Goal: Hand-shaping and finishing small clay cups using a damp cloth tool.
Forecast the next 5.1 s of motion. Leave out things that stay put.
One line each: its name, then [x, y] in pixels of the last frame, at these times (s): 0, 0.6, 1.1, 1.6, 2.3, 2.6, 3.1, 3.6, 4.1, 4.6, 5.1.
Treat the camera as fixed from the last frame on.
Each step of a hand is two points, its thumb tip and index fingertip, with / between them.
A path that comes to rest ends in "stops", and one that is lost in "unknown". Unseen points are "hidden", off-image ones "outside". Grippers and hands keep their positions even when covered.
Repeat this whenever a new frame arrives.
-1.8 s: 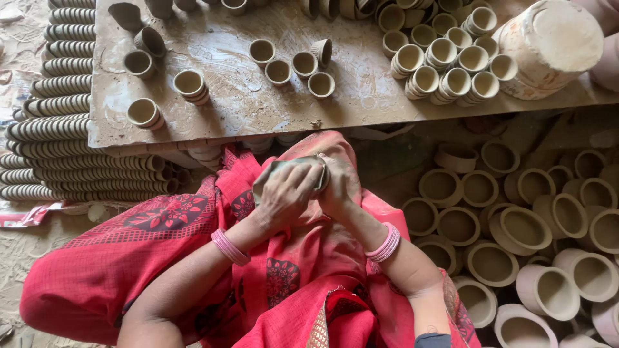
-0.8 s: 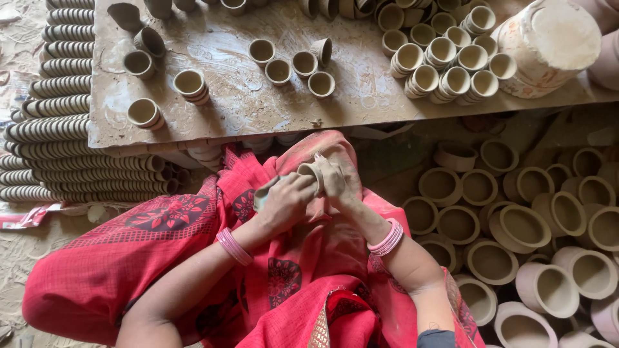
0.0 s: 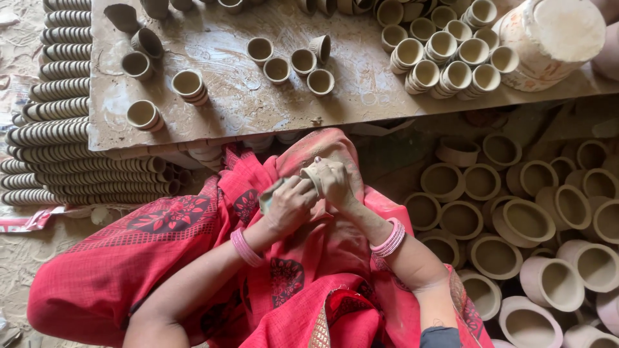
grey-green damp cloth: [272, 194] [298, 171] [268, 170] [304, 179] [273, 180] [276, 199] [294, 178] [271, 183] [301, 180] [267, 177] [308, 184]
left hand: [312, 204]/[318, 194] [313, 178]/[313, 186] [308, 192]/[317, 183] [320, 189]/[324, 185] [312, 199]/[323, 190] [319, 199]/[323, 196] [313, 187]/[319, 187] [314, 195]/[319, 180] [312, 188]/[317, 192] [306, 198]/[317, 185] [318, 196]/[320, 199]
right hand: [315, 169]/[311, 165] [315, 167]/[315, 156] [319, 159]/[308, 167] [326, 162]/[309, 166] [321, 169]/[314, 170] [315, 170]/[319, 167] [326, 162]/[311, 161] [322, 168]/[314, 162] [317, 164]/[313, 184] [320, 163]/[310, 178] [321, 166]/[312, 167]

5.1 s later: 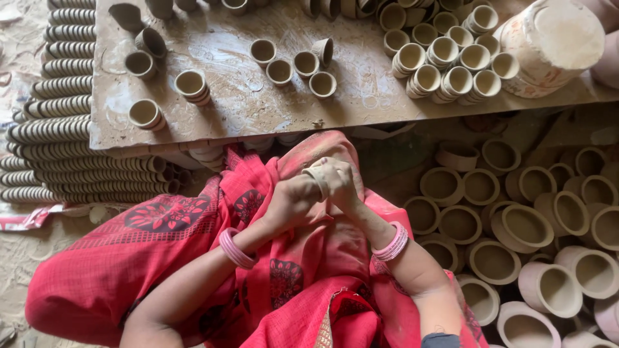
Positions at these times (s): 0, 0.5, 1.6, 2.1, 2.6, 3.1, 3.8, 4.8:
small ribbed clay cup: [317, 181] [312, 178] [332, 167] [322, 173] [326, 167] [323, 167] hidden [321, 171]
grey-green damp cloth: [306, 184] hidden [277, 146] [277, 188] [304, 151] [286, 182] [291, 165] [294, 165]
left hand: [315, 196]/[318, 198] [312, 198]/[316, 196] [281, 156]/[285, 137] [322, 214]/[330, 184] [306, 174]/[307, 141] [330, 213]/[342, 184] [321, 191]/[327, 164] [320, 195]/[323, 161]
right hand: [318, 166]/[309, 167] [312, 166]/[305, 173] [341, 144]/[313, 165] [335, 153]/[319, 154] [332, 151]/[320, 147] [313, 175]/[315, 159] [309, 172]/[305, 160] [380, 171]/[368, 166]

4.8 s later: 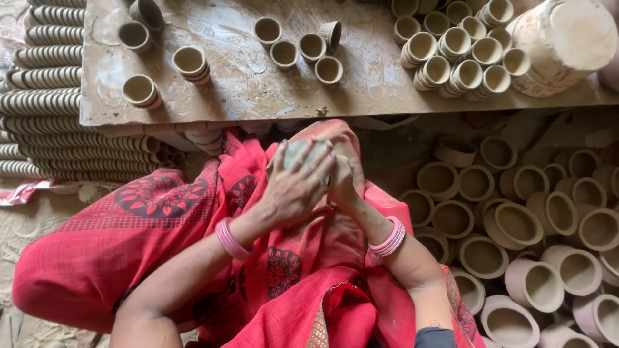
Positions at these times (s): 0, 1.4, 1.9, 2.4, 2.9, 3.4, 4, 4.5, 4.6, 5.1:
grey-green damp cloth: [301, 156] [312, 149] [305, 165] [300, 173] [283, 172] [281, 184] [280, 168] [283, 188] [299, 177] [300, 188]
left hand: [326, 189]/[332, 154] [303, 174]/[305, 135] [315, 184]/[318, 185] [319, 174]/[329, 159] [327, 200]/[330, 167] [327, 189]/[331, 170] [327, 199]/[329, 174] [332, 205]/[331, 174] [333, 200]/[329, 171] [328, 200]/[333, 183]
right hand: [388, 167]/[375, 161] [344, 138]/[314, 141] [334, 155]/[320, 149] [325, 153]/[320, 142] [333, 146]/[330, 140] [338, 142]/[326, 144] [340, 145]/[321, 153] [330, 159]/[320, 156] [322, 161]/[319, 148] [340, 151]/[325, 157]

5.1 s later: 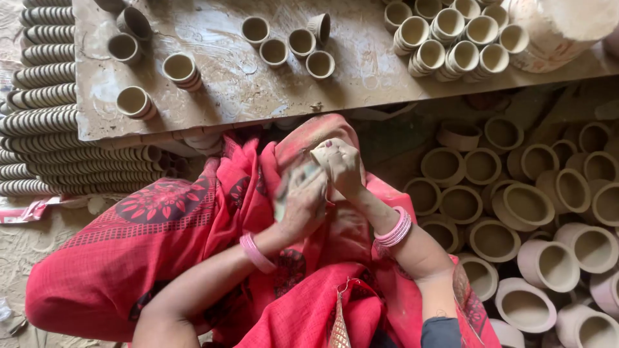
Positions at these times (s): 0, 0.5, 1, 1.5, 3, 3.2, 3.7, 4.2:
small ribbed clay cup: [324, 158] [338, 150] [317, 164] [297, 176] [317, 162] [331, 148] [330, 152] [323, 160]
grey-green damp cloth: [295, 184] [262, 130] [279, 172] [291, 207] [291, 177] [282, 170] [282, 164] [283, 150]
left hand: [324, 193]/[328, 176] [266, 140]/[268, 114] [330, 209]/[350, 187] [286, 160]/[292, 144] [286, 147]/[297, 140] [272, 139]/[283, 128] [271, 136]/[282, 126] [318, 166]/[306, 127]
right hand: [332, 143]/[319, 151] [349, 124]/[321, 146] [262, 169]/[244, 180] [292, 181]/[288, 171] [314, 168]/[325, 155] [347, 133]/[315, 135] [341, 128]/[312, 141] [313, 156]/[317, 139]

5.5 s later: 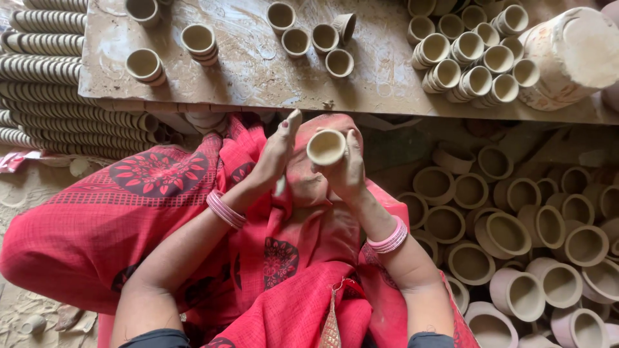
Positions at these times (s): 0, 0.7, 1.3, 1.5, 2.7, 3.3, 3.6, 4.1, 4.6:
small ribbed clay cup: [327, 148] [323, 137] [318, 139] [311, 143] hidden [302, 151] [306, 143] hidden hidden
grey-green damp cloth: [289, 145] [292, 147] [295, 146] [292, 148] [278, 143] [275, 162] [289, 153] [280, 142] [277, 138]
left hand: [285, 123]/[297, 112] [284, 125]/[299, 115] [286, 124]/[306, 114] [284, 122]/[308, 116] [318, 157]/[320, 126] [274, 115]/[277, 98] [283, 119]/[310, 119] [315, 160]/[315, 127] [309, 156]/[308, 124]
right hand: [353, 131]/[321, 130] [346, 129]/[343, 124] [323, 154]/[316, 132] [310, 164]/[309, 144] [312, 161]/[309, 147] [309, 163]/[303, 149] [302, 162]/[305, 142] [310, 160]/[309, 141] [310, 156]/[307, 141]

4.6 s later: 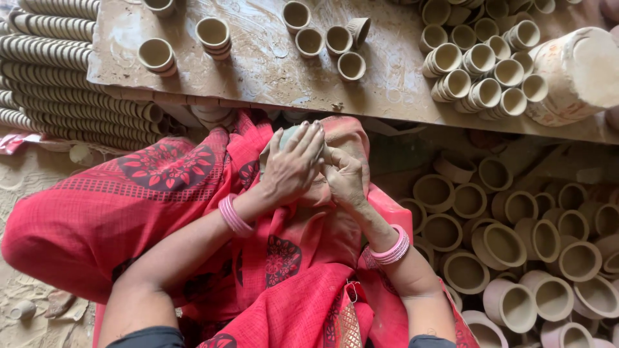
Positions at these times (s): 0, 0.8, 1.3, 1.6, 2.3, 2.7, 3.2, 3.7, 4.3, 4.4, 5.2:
small ribbed clay cup: hidden hidden [317, 153] [324, 150] [318, 151] [320, 152] [317, 151] [321, 148] [333, 153] [336, 150] [324, 144]
grey-green damp cloth: [288, 141] [283, 155] [303, 141] [302, 134] [298, 114] [295, 126] [296, 120] [298, 120] [311, 127] [317, 134] [303, 146]
left hand: [319, 161]/[320, 129] [320, 168]/[322, 144] [313, 137]/[316, 124] [316, 160]/[319, 129] [304, 134]/[303, 106] [302, 136]/[306, 114] [304, 133]/[304, 108] [304, 139]/[302, 102] [310, 144]/[309, 119] [317, 153]/[317, 123] [317, 169]/[318, 135]
right hand: [318, 161]/[317, 146] [321, 164]/[317, 150] [314, 165]/[313, 153] [319, 159]/[318, 146] [319, 163]/[316, 149] [323, 164]/[320, 154] [322, 163]/[319, 152] [328, 157]/[323, 148] [354, 140]/[343, 141] [361, 140]/[350, 138] [324, 153]/[322, 140]

